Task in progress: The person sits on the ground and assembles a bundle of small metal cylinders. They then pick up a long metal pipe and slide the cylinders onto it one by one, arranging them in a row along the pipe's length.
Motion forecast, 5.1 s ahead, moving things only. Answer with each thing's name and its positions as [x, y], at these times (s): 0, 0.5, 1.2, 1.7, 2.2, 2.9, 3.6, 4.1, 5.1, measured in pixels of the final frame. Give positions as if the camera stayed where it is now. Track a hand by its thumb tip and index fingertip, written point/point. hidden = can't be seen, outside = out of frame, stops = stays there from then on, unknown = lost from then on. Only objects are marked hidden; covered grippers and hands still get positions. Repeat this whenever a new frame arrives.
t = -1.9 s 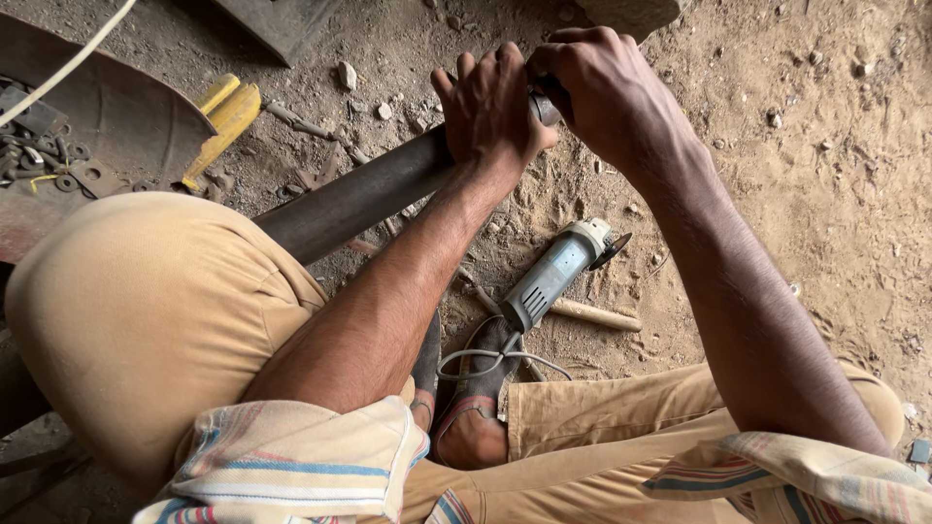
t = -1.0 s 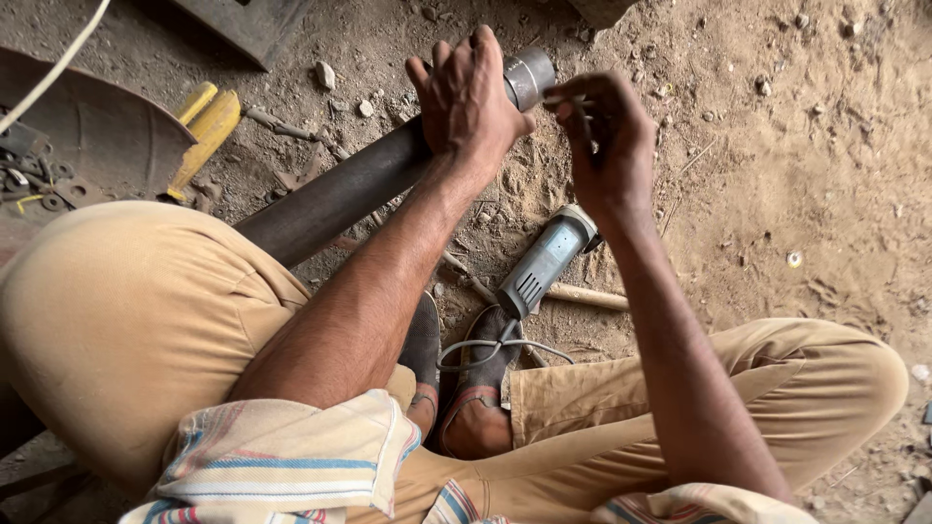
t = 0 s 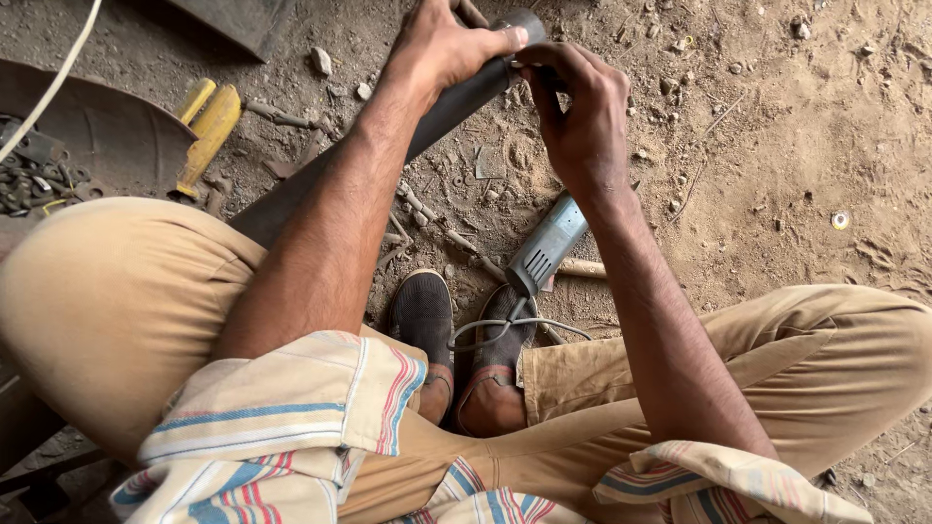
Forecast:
long dark metal pipe: [288, 207] [286, 209] [290, 204] [288, 201] [400, 131] [397, 129] [388, 134] [393, 132] [285, 193]
metal ring band: [513, 55] [509, 58] [518, 61] [516, 67] [496, 65] [488, 61] [488, 63] [490, 64] [491, 52]
small white chalk piece: [517, 64] [509, 66] [510, 83] [510, 100] [501, 108] [488, 106] [477, 95] [488, 90] [619, 236]
left hand: [517, 38]/[486, 35] [518, 40]/[489, 38] [516, 41]/[490, 50] [512, 54]/[483, 51] [500, 43]/[453, 9] [500, 41]/[452, 17] [501, 40]/[458, 19] [502, 41]/[458, 23] [442, 127]/[414, 89]
right hand: [529, 65]/[522, 56] [516, 67]/[514, 58] [517, 96]/[515, 84] [519, 113]/[518, 102] [499, 121]/[506, 112] [492, 114]/[492, 108] [486, 103]/[480, 100] [500, 95]/[494, 95] [630, 250]/[628, 234]

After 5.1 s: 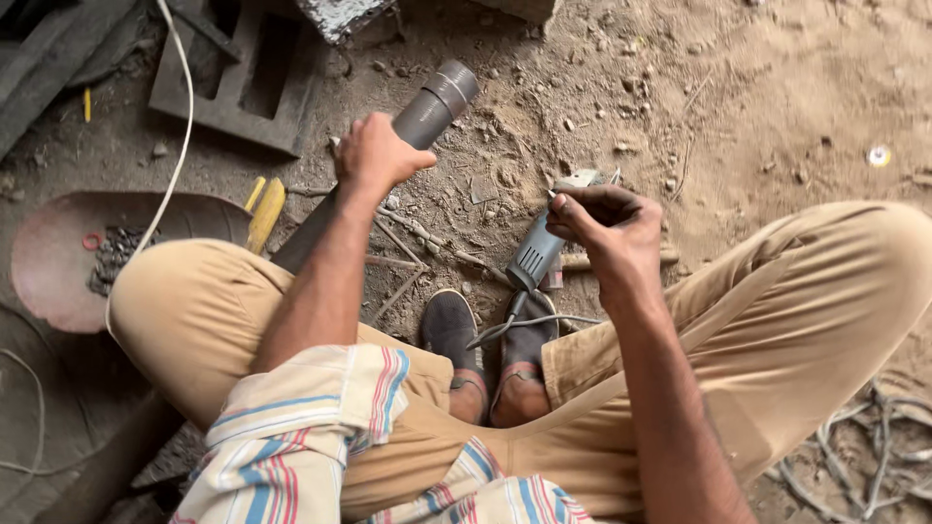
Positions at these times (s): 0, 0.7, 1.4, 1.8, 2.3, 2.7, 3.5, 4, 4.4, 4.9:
long dark metal pipe: [313, 236] [332, 224] [343, 234] [348, 239] [346, 237] [340, 234] [342, 233] [332, 231] [338, 231] [348, 235]
metal ring band: [446, 93] [451, 91] [459, 85] [465, 86] [458, 86] [454, 89] [459, 87] [456, 86] [462, 83] [467, 83]
small white chalk piece: [552, 194] [544, 187] hidden hidden hidden hidden hidden hidden [571, 189] [545, 134]
left hand: [421, 159]/[396, 138] [475, 112]/[419, 61] [472, 104]/[428, 79] [477, 103]/[424, 79] [474, 99]/[416, 74] [465, 96]/[416, 78] [477, 112]/[422, 80] [444, 148]/[409, 127] [427, 139]/[395, 100] [486, 110]/[426, 62]
right hand: [562, 201]/[563, 191] [549, 188]/[555, 174] [444, 47]/[432, 38] [430, 55]/[426, 51] [421, 58]/[416, 57] [427, 67]/[421, 67] [467, 70]/[464, 70] [611, 195]/[603, 183] [584, 196]/[575, 183] [562, 140]/[554, 131]

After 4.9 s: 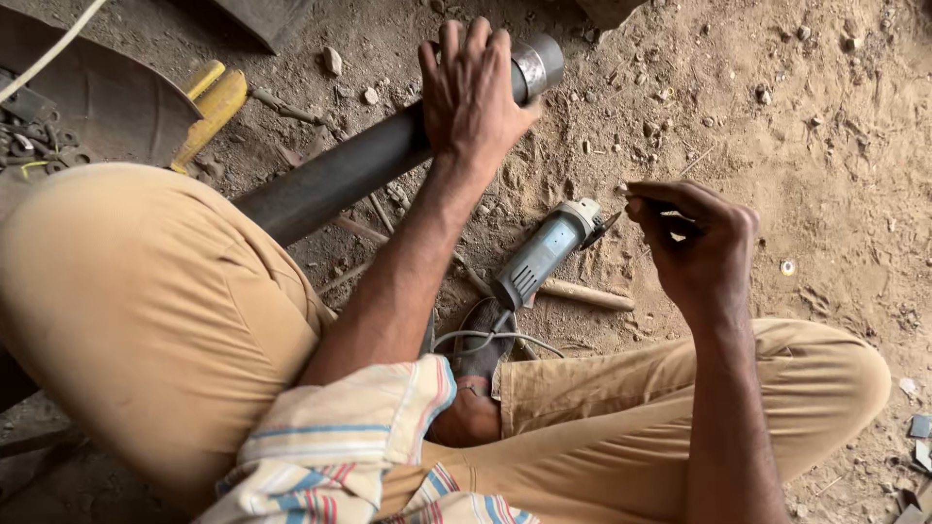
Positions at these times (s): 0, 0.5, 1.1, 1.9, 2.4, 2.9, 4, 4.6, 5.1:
small white chalk piece: [623, 188] hidden hidden hidden hidden hidden [610, 241] [609, 187] hidden
left hand: [535, 111]/[495, 26] [532, 107]/[495, 41] [544, 102]/[498, 44] [535, 88]/[499, 47] [540, 102]/[493, 49] [537, 130]/[479, 30] [545, 98]/outside [549, 89]/[515, 30] [552, 87]/[514, 36]
right hand: [639, 203]/[636, 190] [609, 142]/[607, 134] [538, 75]/[534, 69] [531, 63]/[522, 57] [520, 44]/[520, 48] [598, 109]/[597, 106] [620, 251]/[618, 239] [614, 203]/[615, 189] [549, 39]/[541, 34]

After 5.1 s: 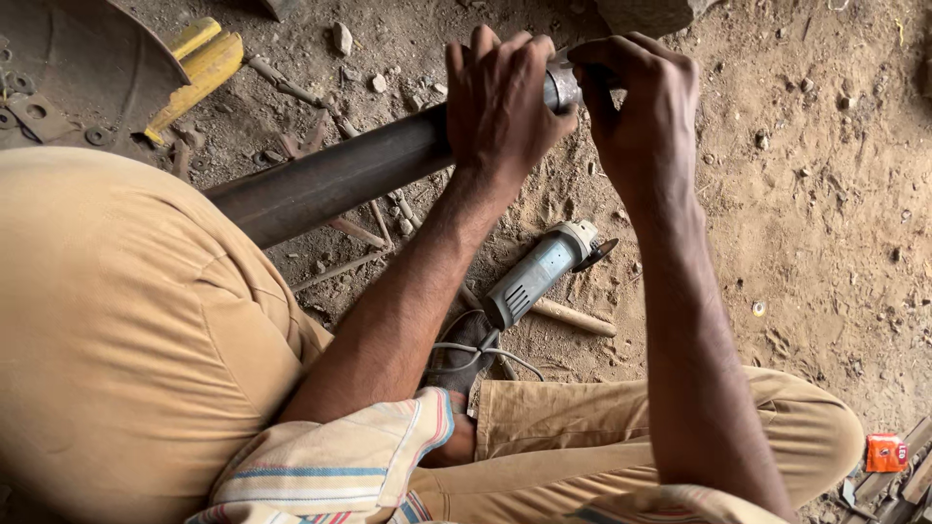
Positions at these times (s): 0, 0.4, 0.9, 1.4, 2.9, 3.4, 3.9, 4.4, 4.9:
long dark metal pipe: [323, 180] [327, 182] [329, 185] [333, 179] [312, 170] [308, 169] [314, 168] [322, 181] [318, 185]
metal ring band: [562, 87] [561, 96] [561, 97] [567, 84] [529, 93] [527, 91] [534, 89] [542, 98] [538, 98]
left hand: [570, 104]/[541, 45] [580, 107]/[543, 47] [579, 97]/[540, 68] [586, 100]/[544, 30] [538, 117]/[523, 60] [530, 118]/[518, 54] [535, 114]/[518, 51] [547, 114]/[495, 14] [548, 117]/[486, 17]
right hand: [583, 58]/[576, 52] [564, 66]/[559, 63] [570, 80]/[565, 78] [616, 91]/[607, 85] [614, 295]/[618, 285] [616, 296]/[620, 286] [604, 149]/[599, 147] [540, 56]/[534, 55] [532, 54]/[531, 49]

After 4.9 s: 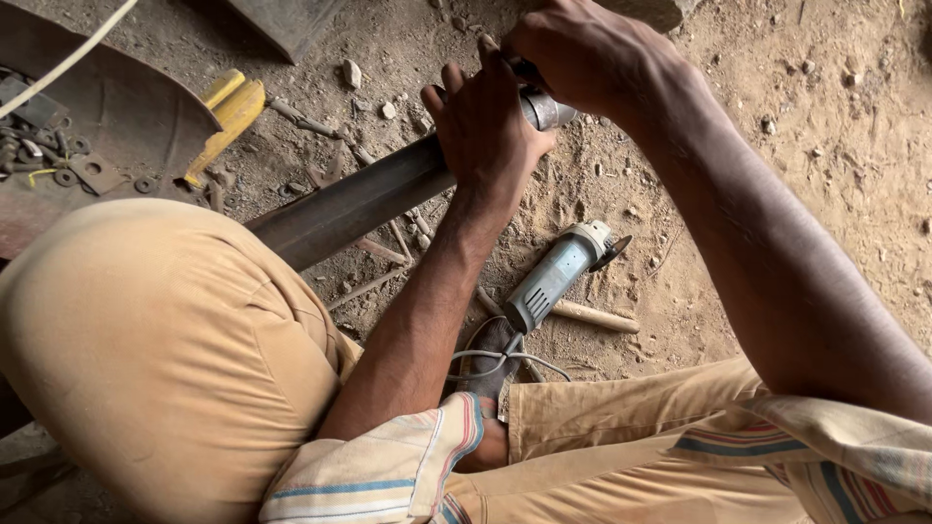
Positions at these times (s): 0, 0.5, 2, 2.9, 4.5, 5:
long dark metal pipe: [342, 210] [342, 209] [409, 173] [435, 163] stops
small white chalk piece: hidden hidden [557, 133] [541, 117] hidden hidden
left hand: [552, 126]/[485, 41] [542, 127]/[494, 57] [537, 105]/[509, 91] [543, 100]/[499, 90] [533, 121]/[499, 65] [529, 107]/[495, 67]
right hand: [531, 70]/[529, 66] [544, 91]/[534, 85] [566, 137]/[566, 137] [541, 125]/[550, 132] [524, 153]/[536, 167] [526, 151]/[535, 166]

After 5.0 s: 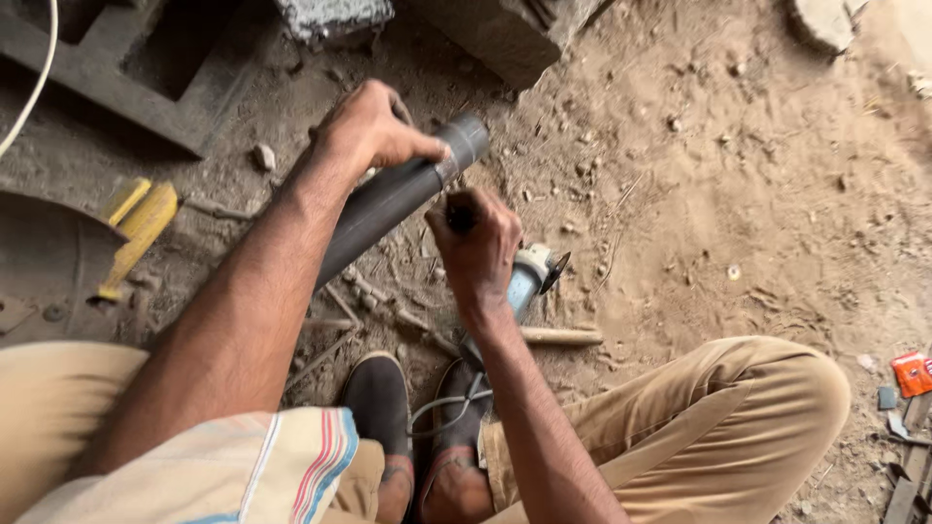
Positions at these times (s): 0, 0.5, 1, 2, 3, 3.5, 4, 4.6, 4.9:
long dark metal pipe: [357, 226] [321, 240] [315, 247] [318, 244] [231, 284] [257, 283] [266, 289] stops
metal ring band: [444, 164] [437, 164] [431, 170] [432, 170] [429, 150] [441, 152] [449, 153] stops
small white chalk piece: hidden [447, 203] [423, 200] [441, 187] [570, 292] [552, 274] hidden hidden hidden
left hand: [437, 155]/[400, 124] [437, 153]/[404, 147] [429, 158]/[397, 145] [427, 161]/[394, 144] [387, 209]/[363, 160] [458, 188]/[403, 106] [457, 184]/[411, 132] [458, 176]/[409, 131] [461, 176]/[407, 129]
right hand: [441, 198]/[452, 210] [454, 213]/[453, 204] [431, 210]/[423, 209] [455, 199]/[443, 201] [581, 306]/[572, 293] [562, 279]/[564, 260] [462, 126]/[453, 123] [430, 121]/[435, 122] [423, 120]/[427, 121]

